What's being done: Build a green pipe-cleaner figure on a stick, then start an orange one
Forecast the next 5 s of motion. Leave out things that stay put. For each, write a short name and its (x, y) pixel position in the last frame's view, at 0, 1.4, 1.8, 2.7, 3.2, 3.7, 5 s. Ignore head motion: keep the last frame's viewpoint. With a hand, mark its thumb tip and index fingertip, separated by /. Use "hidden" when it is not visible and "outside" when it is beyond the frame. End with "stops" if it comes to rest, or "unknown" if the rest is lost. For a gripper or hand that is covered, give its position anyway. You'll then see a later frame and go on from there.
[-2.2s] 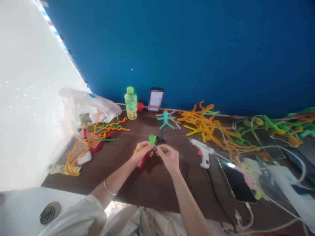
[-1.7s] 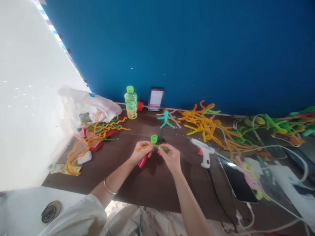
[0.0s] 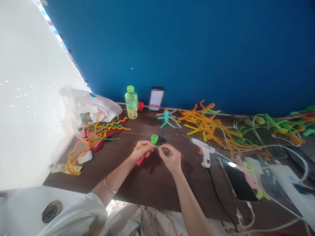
pipe-cleaner figure with green head, orange arm and red legs: (154, 145) (150, 140) (156, 140) (157, 145) (153, 140) (146, 140) (144, 134)
green pipe cleaner: (112, 139) (112, 139) (112, 139) (112, 139) (112, 139) (112, 139) (102, 139)
left hand: (154, 145)/(152, 151) (151, 141)/(154, 138) (153, 143)/(153, 140) (151, 142)/(149, 139) (151, 141)/(152, 143) (150, 139)/(153, 141) (144, 132)/(141, 138)
right hand: (160, 149)/(159, 149) (168, 142)/(166, 139) (168, 143)/(168, 140) (161, 144)/(161, 145) (154, 148)/(156, 145) (151, 151)/(150, 148) (112, 138)/(110, 140)

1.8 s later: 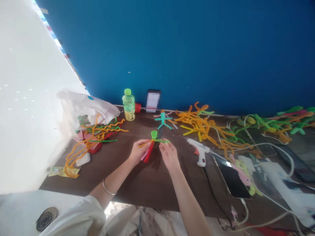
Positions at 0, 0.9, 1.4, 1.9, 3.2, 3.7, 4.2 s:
pipe-cleaner figure with green head, orange arm and red legs: (153, 140) (154, 146) (150, 141) (143, 141) (141, 136) (144, 136) (147, 137)
green pipe cleaner: (109, 141) (109, 141) (109, 141) (109, 141) (100, 141) (159, 129) (166, 137)
left hand: (151, 144)/(150, 141) (148, 142)/(147, 140) (148, 142)/(149, 144) (148, 140)/(150, 142) (141, 134)/(139, 139) (144, 136)/(145, 140) (147, 138)/(146, 142)
right hand: (164, 143)/(164, 140) (157, 144)/(158, 146) (152, 149)/(153, 145) (148, 151)/(147, 149) (110, 140)/(108, 142) (164, 140)/(164, 138) (177, 143)/(175, 142)

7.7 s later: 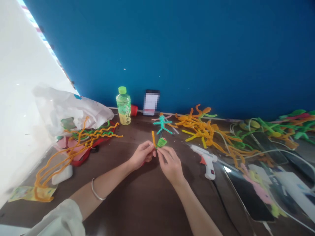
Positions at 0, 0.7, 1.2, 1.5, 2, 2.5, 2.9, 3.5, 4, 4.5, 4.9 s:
green pipe cleaner: hidden (162, 154) (163, 154) (164, 152) (166, 155) (167, 155) (168, 155) (170, 156) hidden hidden hidden
left hand: (153, 144)/(152, 149) (154, 145)/(150, 149) (155, 146)/(151, 150) (154, 145)/(150, 149) (155, 145)/(150, 151) (154, 147)/(153, 149) (156, 151)/(159, 150) (160, 156)/(160, 155) (159, 153)/(161, 154) (156, 152)/(158, 156) (156, 148)/(156, 151)
right hand: (161, 153)/(156, 149) (164, 152)/(162, 151) (166, 150)/(163, 148) (163, 152)/(162, 150) (160, 152)/(161, 145) (162, 151)/(163, 146) (162, 151)/(163, 146) (163, 153)/(161, 146) (163, 153)/(160, 148) (161, 154)/(158, 150) (161, 151)/(157, 148)

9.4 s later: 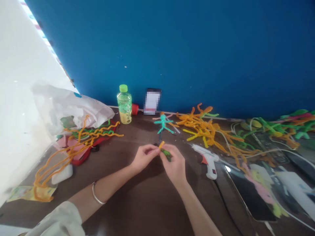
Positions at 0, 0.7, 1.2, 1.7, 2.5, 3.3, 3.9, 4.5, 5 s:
pipe-cleaner figure with green head, orange arm and red legs: (161, 150) (157, 149) (157, 149) (158, 149) (159, 150) (159, 149) (155, 146) (163, 159) (167, 176)
green pipe cleaner: hidden hidden (172, 154) hidden hidden (172, 156) (161, 150) (165, 153) (167, 164)
left hand: (160, 150)/(160, 152) (157, 148)/(155, 155) (157, 147)/(156, 154) (158, 147)/(158, 151) (159, 151)/(159, 153) (158, 149)/(157, 151) (156, 146)/(156, 147) (163, 159)/(164, 161) (165, 175)/(166, 177)
right hand: (162, 151)/(160, 149) (160, 152)/(157, 152) (161, 154)/(156, 152) (161, 152)/(158, 150) (164, 153)/(161, 153) (162, 153)/(159, 149) (166, 152)/(164, 150) (167, 149)/(168, 151) (168, 162)/(165, 163)

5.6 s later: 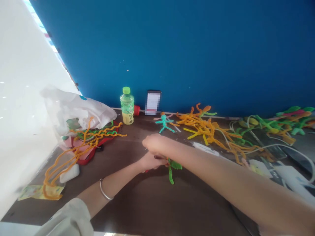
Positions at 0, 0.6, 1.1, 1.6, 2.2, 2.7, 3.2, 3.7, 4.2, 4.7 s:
pipe-cleaner figure with green head, orange arm and red legs: (170, 164) (160, 149) (159, 148) (162, 149) (165, 155) (168, 166) (166, 162) (166, 158) (164, 154) (163, 150)
left hand: (168, 162)/(167, 164) (159, 145)/(162, 147) (159, 144)/(158, 147) (161, 147)/(161, 150) (165, 154)/(164, 155) (167, 165)/(167, 165) (168, 159)/(166, 160) (165, 154)/(161, 156) (163, 151)/(162, 152) (163, 150)/(161, 150)
right hand: (154, 154)/(152, 152) (166, 150)/(165, 153) (169, 154)/(166, 155) (169, 148)/(169, 151) (168, 151)/(168, 153) (173, 157)/(172, 156) (163, 149)/(161, 152) (158, 146)/(159, 149) (163, 146)/(162, 150) (170, 146)/(170, 151)

